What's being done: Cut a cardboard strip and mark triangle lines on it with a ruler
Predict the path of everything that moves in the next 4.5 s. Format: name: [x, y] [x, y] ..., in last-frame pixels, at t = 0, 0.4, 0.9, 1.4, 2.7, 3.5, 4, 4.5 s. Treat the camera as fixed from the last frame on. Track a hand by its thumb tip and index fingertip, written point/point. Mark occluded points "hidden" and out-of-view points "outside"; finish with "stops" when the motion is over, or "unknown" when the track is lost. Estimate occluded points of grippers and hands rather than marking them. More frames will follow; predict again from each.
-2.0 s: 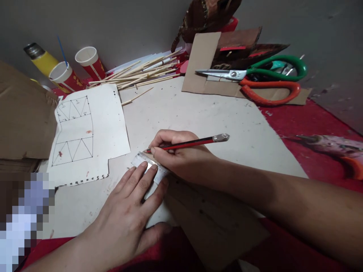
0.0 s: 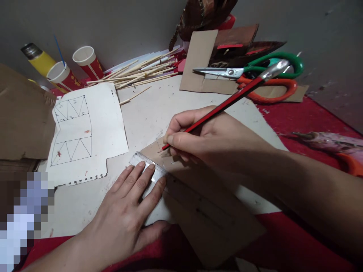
red and black pencil: [218, 111] [207, 126] [190, 144] [191, 138] [190, 134] [181, 143] [175, 145] [187, 147]
right hand: [166, 144]/[172, 148] [158, 136]/[157, 146] [154, 151]/[148, 156] [155, 150]/[152, 153] [154, 145]/[155, 147] [155, 153]/[148, 156] [153, 154]/[149, 159] [165, 162]/[171, 167]

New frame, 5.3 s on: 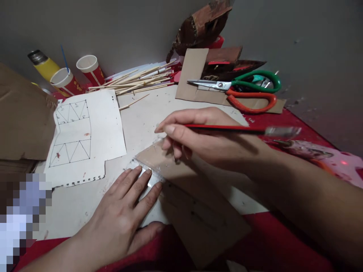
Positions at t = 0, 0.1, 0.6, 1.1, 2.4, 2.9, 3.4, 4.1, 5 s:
red and black pencil: [224, 130] [206, 133] [178, 146] [292, 124] [259, 137] [246, 131] [216, 131] [194, 136] [279, 116]
clear plastic ruler: [176, 198] [173, 205] [173, 221] [160, 254] outside [170, 268] [163, 248] [150, 235] [198, 162]
cardboard strip with triangle marks: [194, 200] [194, 200] [187, 222] [229, 230] [168, 159] [202, 150] [186, 150] [171, 154] [186, 166]
left hand: [157, 220]/[160, 187] [157, 221]/[159, 191] [152, 213]/[153, 185] [144, 210]/[143, 193] [163, 161]/[163, 142] [143, 218]/[153, 196] [138, 226]/[155, 214] [129, 235]/[140, 225] [180, 182]/[169, 160]
right hand: [165, 133]/[159, 142] [164, 126]/[156, 133] [156, 144]/[157, 150] [214, 105]/[203, 118] [198, 125]/[175, 128] [205, 125]/[188, 124] [191, 129]/[184, 121] [179, 132]/[180, 129] [212, 106]/[220, 121]

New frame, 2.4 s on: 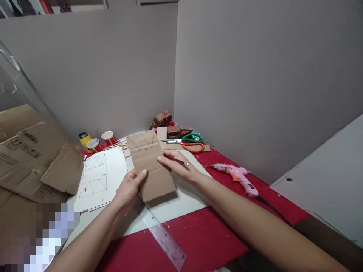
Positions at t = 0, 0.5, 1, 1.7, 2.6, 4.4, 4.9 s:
red and black pencil: [176, 159] [183, 160] [177, 163] [172, 169] [190, 154] hidden [194, 151]
clear plastic ruler: [161, 234] [160, 229] [158, 226] [150, 222] [161, 168] hidden [173, 175]
cardboard strip with triangle marks: [151, 166] [166, 168] [164, 172] [161, 181] [164, 179] [150, 188] [172, 199]
left hand: [150, 169]/[152, 168] [146, 215]/[151, 203] [143, 228]/[154, 218] [138, 234]/[145, 228] [160, 183]/[157, 180] [142, 196]/[140, 212] [156, 195]/[153, 201]
right hand: [157, 157]/[155, 160] [167, 159]/[162, 160] [165, 163]/[162, 160] [163, 166]/[164, 165] [168, 152]/[173, 157] unknown

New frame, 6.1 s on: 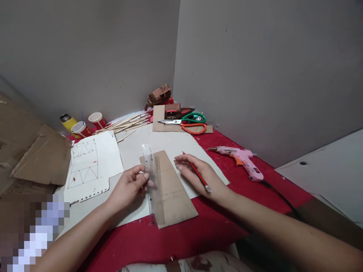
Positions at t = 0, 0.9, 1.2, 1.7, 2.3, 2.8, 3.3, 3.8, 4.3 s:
red and black pencil: [197, 172] [206, 169] [208, 167] [206, 145] [189, 167] [193, 166] [186, 177] [189, 155] [188, 155]
clear plastic ruler: [152, 184] [168, 192] [168, 190] [168, 171] [144, 161] [136, 202] [138, 188] [140, 163] [140, 160]
left hand: [153, 173]/[151, 176] [170, 185]/[166, 188] [171, 188]/[166, 187] [172, 198]/[164, 194] [154, 182]/[151, 190] [151, 182]/[147, 192] [147, 169]/[143, 171] [146, 158]/[149, 161] [143, 156]/[144, 155]
right hand: [177, 167]/[175, 163] [168, 167]/[172, 169] [169, 162]/[172, 164] [171, 140]/[173, 142] [166, 166]/[158, 166] [172, 163]/[166, 159] [170, 171]/[166, 167] [172, 150]/[170, 151] [172, 151]/[170, 151]

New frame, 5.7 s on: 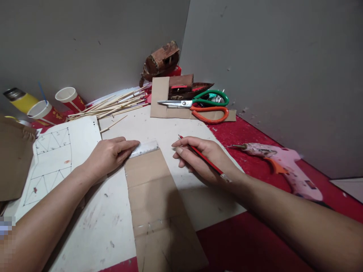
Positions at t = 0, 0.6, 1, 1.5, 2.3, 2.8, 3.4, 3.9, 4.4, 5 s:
red and black pencil: [204, 159] [189, 177] [199, 171] [176, 151] [176, 156] stops
clear plastic ruler: [132, 153] [133, 152] [133, 153] [138, 153] stops
right hand: [177, 150]/[172, 149] [168, 171]/[161, 157] [176, 159]/[167, 149] [150, 146]/[145, 146] [149, 159]/[150, 163] stops

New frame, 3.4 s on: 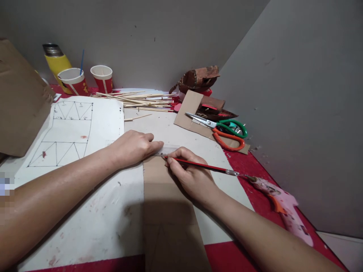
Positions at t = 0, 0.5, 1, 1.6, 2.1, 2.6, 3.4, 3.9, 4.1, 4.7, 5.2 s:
red and black pencil: [200, 165] [202, 163] [201, 163] [201, 163] [200, 163] [201, 161] [240, 176] [256, 161] [254, 153] [244, 148] [243, 147]
clear plastic ruler: [157, 151] [156, 150] [156, 151] [157, 151] [155, 150] [154, 150] [159, 149] [153, 141] [156, 129] [160, 145] [158, 144]
left hand: [153, 150]/[154, 148] [154, 149]/[155, 148] [154, 149]/[155, 148] [153, 150]/[155, 148] [153, 150]/[155, 148] [153, 149]/[155, 148] [152, 151]/[156, 146] [153, 134]/[158, 130] [158, 130]/[158, 126] [165, 145]/[162, 139] [162, 142]/[160, 139]
right hand: [169, 159]/[169, 164] [169, 159]/[170, 165] [170, 159]/[170, 164] [170, 159]/[170, 163] [171, 159]/[170, 164] [171, 159]/[171, 164] [186, 154]/[182, 163] [220, 137]/[208, 151] [224, 130]/[211, 142] [220, 124]/[210, 130] [213, 131]/[210, 131]

